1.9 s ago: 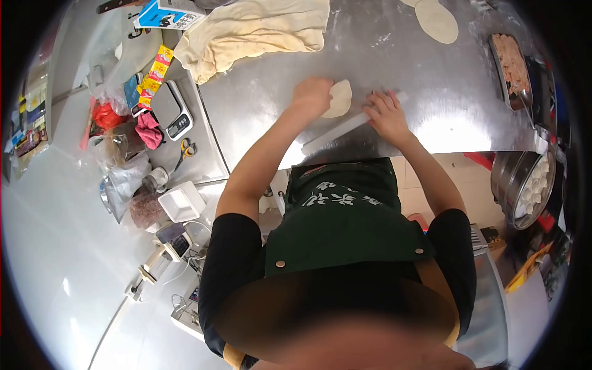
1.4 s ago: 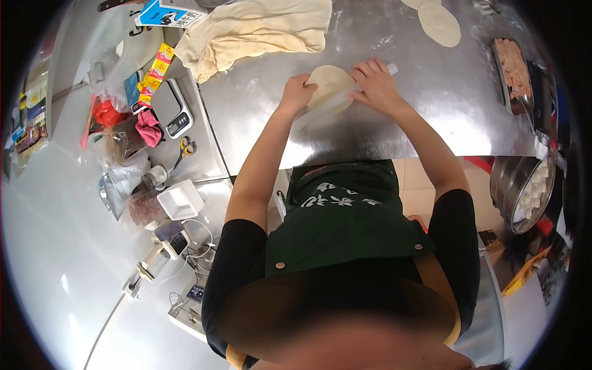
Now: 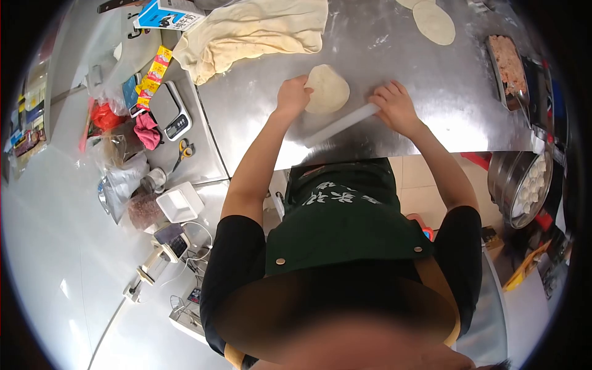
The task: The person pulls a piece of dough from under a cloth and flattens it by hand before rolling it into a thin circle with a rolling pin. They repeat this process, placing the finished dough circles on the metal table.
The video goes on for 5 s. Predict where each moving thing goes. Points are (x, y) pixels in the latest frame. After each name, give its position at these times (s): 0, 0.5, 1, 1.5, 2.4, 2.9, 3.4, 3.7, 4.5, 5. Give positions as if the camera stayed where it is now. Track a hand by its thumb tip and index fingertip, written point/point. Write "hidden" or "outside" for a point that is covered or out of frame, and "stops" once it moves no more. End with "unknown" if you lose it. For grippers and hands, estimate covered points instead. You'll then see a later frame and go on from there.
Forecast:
round dough wrapper: (326, 89) (323, 88) (322, 90) (336, 96) (324, 94) (334, 84) (326, 83) (326, 83) (342, 92) (330, 92)
white rolling pin: (353, 118) (341, 104) (332, 94) (363, 126) (335, 101) (368, 130) (345, 94) (345, 95) (361, 124) (346, 101)
left hand: (312, 91)/(309, 86) (308, 87)/(310, 81) (320, 82)/(317, 77) (326, 91)/(323, 83) (317, 86)/(314, 81) (323, 88)/(318, 78) (313, 76)/(309, 76) (322, 73)/(319, 72) (334, 94)/(329, 88) (312, 91)/(315, 86)
right hand: (378, 114)/(372, 102) (346, 85)/(348, 68) (326, 63)/(328, 40) (381, 127)/(378, 113) (337, 70)/(339, 48) (388, 132)/(388, 119) (351, 77)/(349, 62) (350, 69)/(348, 51) (386, 122)/(382, 107) (351, 90)/(352, 74)

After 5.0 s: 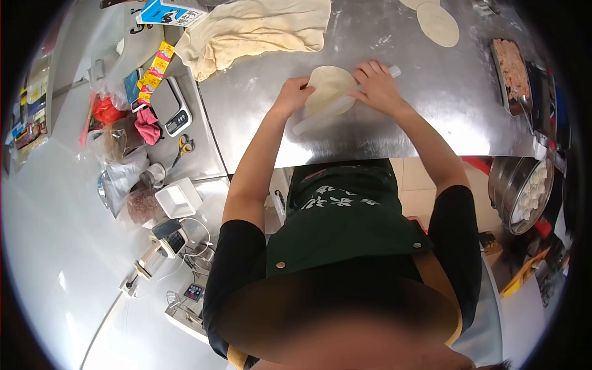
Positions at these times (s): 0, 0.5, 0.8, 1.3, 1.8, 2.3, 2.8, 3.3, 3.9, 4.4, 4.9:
round dough wrapper: (330, 91) (328, 91) (330, 93) (330, 91) (325, 91) (326, 93) (344, 97) (328, 91) stops
white rolling pin: (346, 101) (347, 101) (342, 94) (362, 123) (347, 108) (337, 96) (371, 126) (344, 105) (347, 110) (365, 117) (350, 106)
left hand: (312, 89)/(315, 85) (324, 81)/(321, 78) (326, 89)/(322, 80) (317, 91)/(316, 84) (311, 90)/(312, 83) (317, 89)/(316, 80) (336, 92)/(335, 85) (314, 85)/(314, 80) (327, 82)/(324, 78) (319, 85)/(318, 80) (316, 75)/(319, 73)
right hand: (352, 89)/(353, 73) (349, 79)/(350, 55) (337, 68)/(337, 44) (388, 120)/(386, 107) (352, 92)/(354, 70) (333, 63)/(333, 41) (389, 128)/(387, 114) (353, 95)/(354, 78) (358, 103)/(360, 79) (388, 118)/(387, 107) (361, 92)/(364, 71)

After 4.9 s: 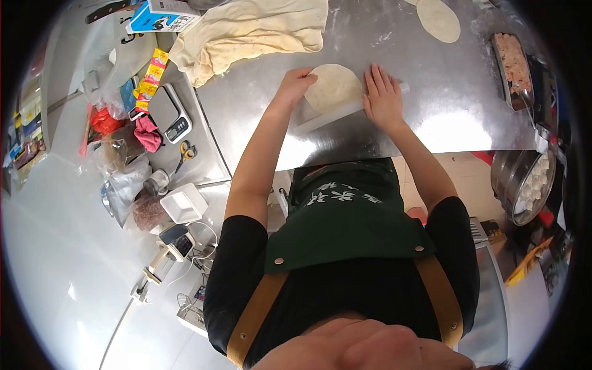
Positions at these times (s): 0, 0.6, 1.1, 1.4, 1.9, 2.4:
round dough wrapper: (333, 89) (338, 91) (423, 103) outside (379, 14) (480, 50)
white rolling pin: (352, 107) (360, 131) (400, 157) (408, 152) (404, 144) (412, 153)
left hand: (317, 77)/(319, 74) (325, 91)/(321, 85) (422, 96)/(414, 90) outside (379, 21)/(367, 15) (483, 53)/(475, 37)
right hand: (363, 93)/(366, 71) (383, 129)/(383, 115) (417, 172)/(424, 165) (423, 172)/(432, 167) (419, 167)/(429, 161) (425, 177)/(434, 171)

